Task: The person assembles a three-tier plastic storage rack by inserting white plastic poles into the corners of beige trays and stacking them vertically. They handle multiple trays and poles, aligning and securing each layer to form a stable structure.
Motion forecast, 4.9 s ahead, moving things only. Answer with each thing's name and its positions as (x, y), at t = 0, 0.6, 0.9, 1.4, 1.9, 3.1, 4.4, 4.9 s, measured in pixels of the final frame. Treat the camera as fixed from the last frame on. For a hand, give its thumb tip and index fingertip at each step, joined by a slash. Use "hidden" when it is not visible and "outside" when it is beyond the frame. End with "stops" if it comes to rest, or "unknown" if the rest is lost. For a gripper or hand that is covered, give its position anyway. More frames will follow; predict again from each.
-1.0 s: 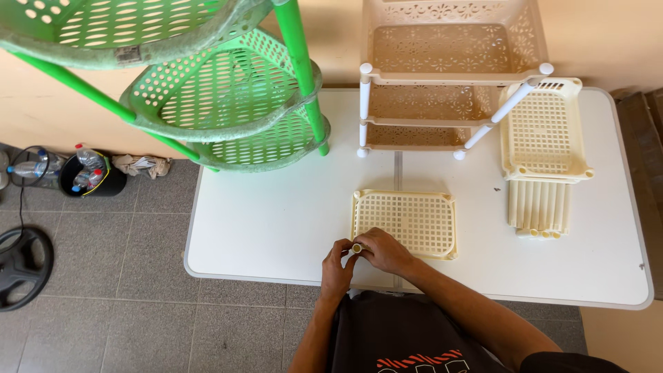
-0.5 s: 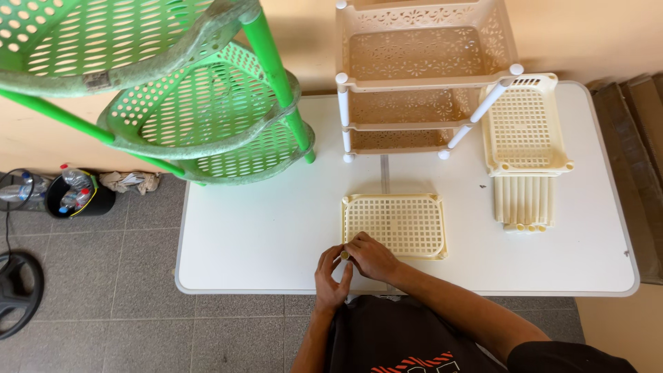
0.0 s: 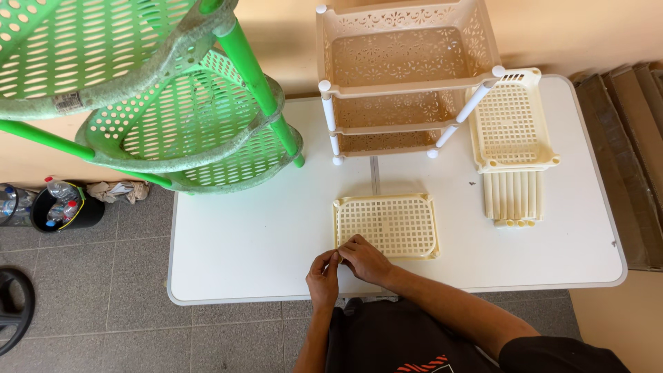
short cream plastic leg: (500, 223) (500, 223) (500, 223) (512, 224) (472, 215) (339, 204) stops
left hand: (336, 255)/(336, 251) (423, 228)/(422, 220) (491, 233)/(494, 219) (499, 227)/(492, 209) (476, 223)/(478, 207) (334, 209)/(335, 199) (402, 209)/(400, 199) (515, 232)/(516, 216)
right hand: (340, 264)/(338, 256) (447, 235)/(452, 225) (502, 232)/(510, 216) (518, 233)/(522, 225) (468, 227)/(470, 210) (342, 212)/(339, 195) (447, 223)/(448, 217) (508, 243)/(511, 236)

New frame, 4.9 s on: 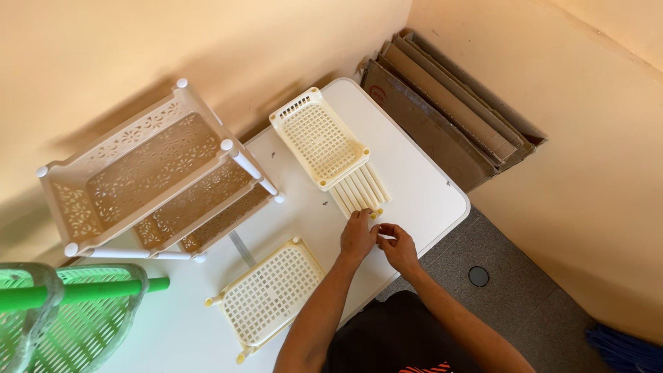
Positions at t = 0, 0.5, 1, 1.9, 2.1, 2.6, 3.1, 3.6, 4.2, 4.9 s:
short cream plastic leg: (370, 216) (361, 229) (303, 235) stops
short cream plastic leg: (378, 212) (378, 212) (378, 212) (378, 212) (378, 212) (378, 212) (378, 212) (385, 215) (346, 244) (330, 284)
left hand: (376, 226)/(370, 212) (360, 235)/(355, 227) (303, 243)/(298, 232) (303, 239)/(298, 232) (304, 239)/(299, 232) (304, 245)/(290, 229) (357, 227)/(355, 215) (391, 217)/(387, 207) (347, 253)/(341, 240) (335, 290)/(334, 276)
right hand: (378, 237)/(380, 227) (369, 232)/(363, 226) (305, 240)/(302, 227) (305, 234)/(297, 228) (306, 235)/(301, 230) (306, 241)/(299, 222) (385, 230)/(392, 217) (390, 223)/(385, 209) (349, 250)/(346, 235) (333, 290)/(324, 279)

